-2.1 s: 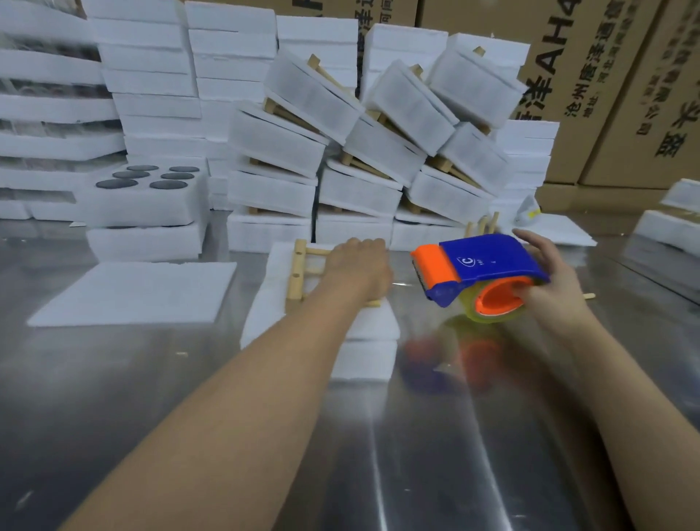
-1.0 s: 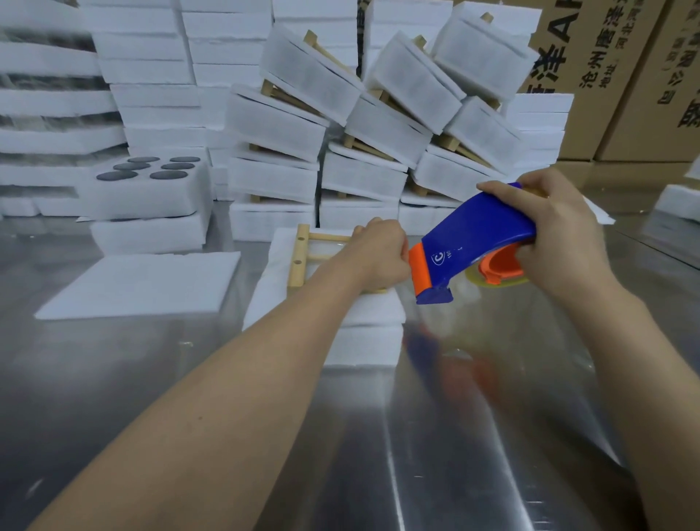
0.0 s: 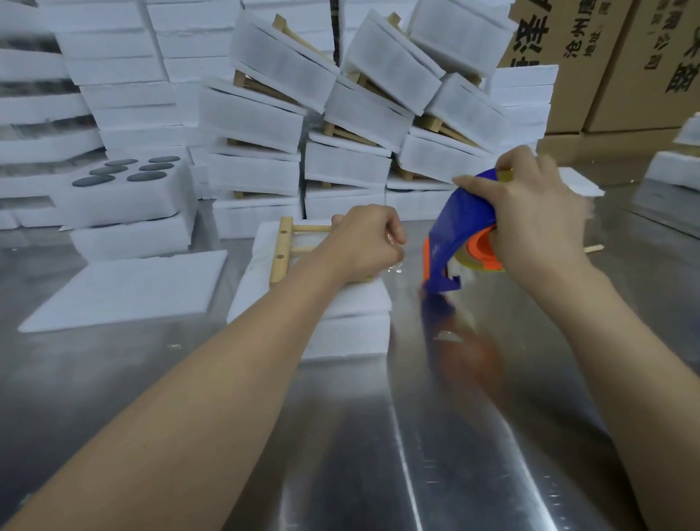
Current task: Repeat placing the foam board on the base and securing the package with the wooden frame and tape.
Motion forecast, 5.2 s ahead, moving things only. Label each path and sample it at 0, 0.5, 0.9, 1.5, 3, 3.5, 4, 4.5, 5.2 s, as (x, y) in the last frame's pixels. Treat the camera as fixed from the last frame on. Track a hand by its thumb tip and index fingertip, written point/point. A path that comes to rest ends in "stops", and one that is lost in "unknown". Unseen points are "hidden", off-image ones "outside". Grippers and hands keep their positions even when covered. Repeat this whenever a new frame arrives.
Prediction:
blue and orange tape dispenser: (465, 232) (494, 247) (505, 249) stops
foam package with wooden frame: (306, 290) (308, 290) (308, 290) (308, 290) (314, 271) (290, 242) (260, 250) (318, 244) (375, 229)
left hand: (390, 241)/(400, 240) (396, 199)/(404, 240) (403, 181)/(407, 237) (384, 171)/(352, 152) (216, 242)/(278, 250) (186, 240)/(222, 229) (175, 239)/(213, 227) (226, 263)/(247, 256) (82, 271)/(94, 251)
right hand: (500, 211)/(466, 162) (498, 229)/(506, 241) (402, 240)/(417, 224) (384, 272)/(400, 258) (360, 225)/(330, 235) (364, 219)/(357, 176) (305, 310)/(285, 230) (406, 258)/(392, 204) (409, 254)/(384, 216)

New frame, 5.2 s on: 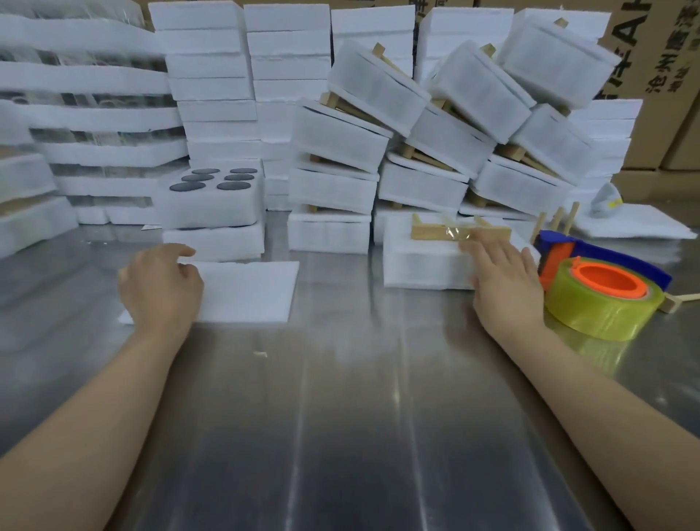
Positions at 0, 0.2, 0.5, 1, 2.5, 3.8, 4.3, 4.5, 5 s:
foam package with wooden frame: (451, 254) (466, 254) stops
foam base holding six dark cups: (210, 198) (210, 198) (221, 196) (209, 194) (379, 355) (363, 366) (363, 367) (363, 367) (357, 371)
white foam board: (230, 291) (230, 291) (230, 291) (230, 291) (175, 211) (361, 301) (360, 299) (361, 299) (364, 303)
left hand: (176, 270)/(186, 252) (187, 241)/(174, 212) (213, 226)/(195, 183) (187, 189)/(178, 176) (92, 209)/(121, 214) (307, 289)/(325, 270) (324, 291)/(330, 274) stops
right hand: (492, 283)/(467, 242) (442, 292)/(419, 257) (433, 296)/(410, 278) (428, 293)/(413, 298) (428, 331)/(394, 283) (410, 294)/(395, 259) (404, 291)/(396, 260) (404, 290)/(395, 261) outside

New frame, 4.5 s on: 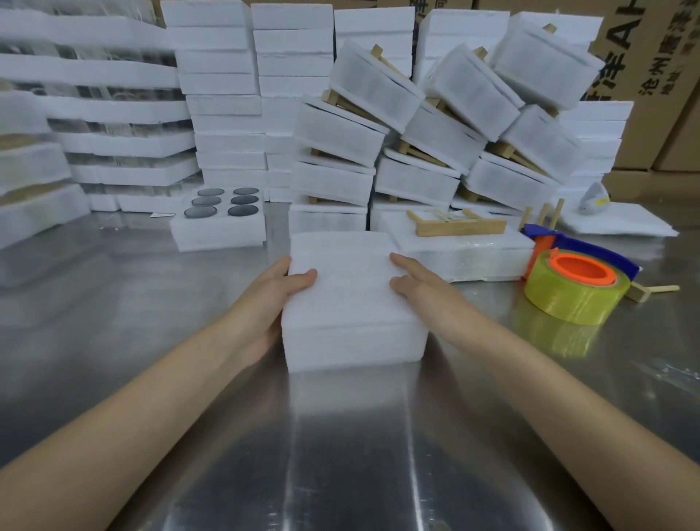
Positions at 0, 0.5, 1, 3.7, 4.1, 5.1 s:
blue and orange tape dispenser: (576, 277) (576, 277) (576, 277) (605, 247) (564, 183) (444, 231)
foam base holding six dark cups: (353, 342) (343, 345) (340, 347) (356, 344) (356, 344) (362, 349)
wooden frame with three pegs: (642, 291) (641, 283) (641, 276) (348, 267) stops
left hand: (319, 272)/(328, 259) (319, 275)/(329, 259) (320, 275)/(329, 260) (326, 240)/(309, 222) (279, 224)/(311, 233) (329, 161)/(371, 203)
right hand: (393, 273)/(386, 247) (680, 234)/(669, 201) (638, 288)/(639, 289) outside (617, 197)/(587, 179) (471, 269)/(508, 161)

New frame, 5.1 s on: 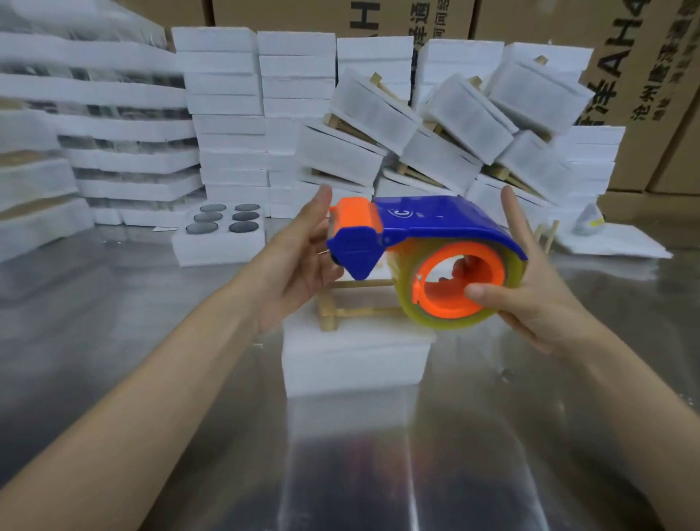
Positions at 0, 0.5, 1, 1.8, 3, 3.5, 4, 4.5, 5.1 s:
blue and orange tape dispenser: (437, 254) (447, 245) (481, 212) (454, 252) (451, 269) (485, 274) (515, 281) (517, 275) (585, 280)
wooden frame with three pegs: (345, 301) (345, 301) (345, 301) (345, 301) (355, 300) (344, 303) (359, 301) (334, 288) (334, 289)
left hand: (326, 188)/(367, 226) (344, 250)/(363, 221) (217, 214)/(232, 179) (240, 287)/(246, 271) (370, 255)/(358, 255) (360, 256)/(358, 243) (428, 248)/(416, 266) (434, 278)/(423, 287) (430, 286)/(426, 291)
right hand: (463, 293)/(500, 188) (466, 284)/(508, 189) (506, 236)/(539, 155) (474, 258)/(508, 192) (477, 288)/(494, 219) (516, 293)/(545, 208) (546, 301)/(546, 245) (569, 284)/(543, 227) (619, 291)/(611, 289)

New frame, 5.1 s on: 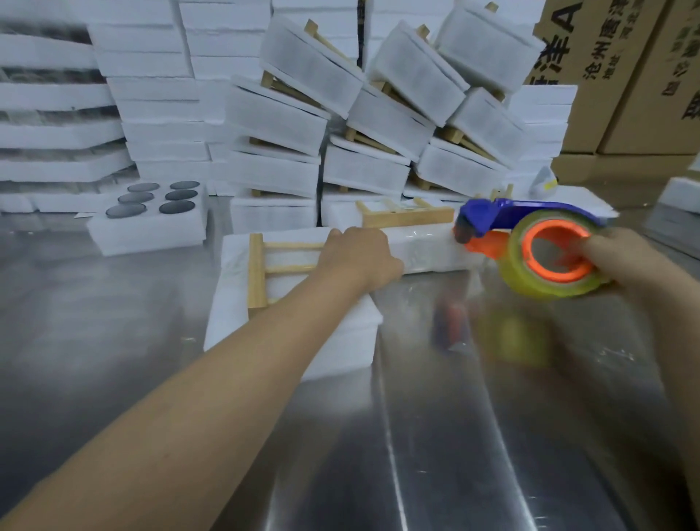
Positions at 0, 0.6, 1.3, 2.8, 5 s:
blue and orange tape dispenser: (536, 243) (521, 291) (520, 285) stops
foam base holding six dark cups: (337, 350) (337, 350) (298, 354) (347, 195) (398, 201)
white foam board: (284, 290) (284, 290) (288, 284) (364, 143) (397, 168)
wooden frame with three pegs: (273, 270) (281, 270) (297, 272) (379, 128) (377, 155)
left hand: (380, 260)/(374, 265) (382, 268)/(395, 261) (227, 259)/(251, 271) (186, 258)/(235, 252) unknown
right hand: (568, 252)/(561, 251) (529, 283)/(542, 301) (325, 232)/(330, 236) (419, 150)/(386, 156) unknown

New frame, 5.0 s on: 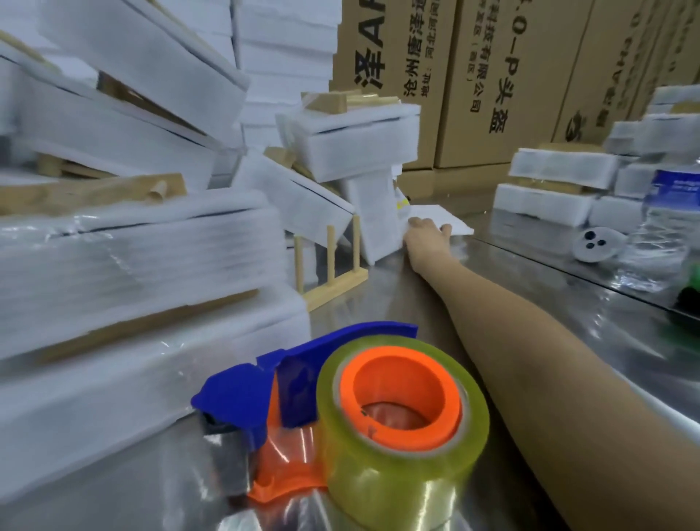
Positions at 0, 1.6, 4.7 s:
foam base holding six dark cups: outside outside (135, 496)

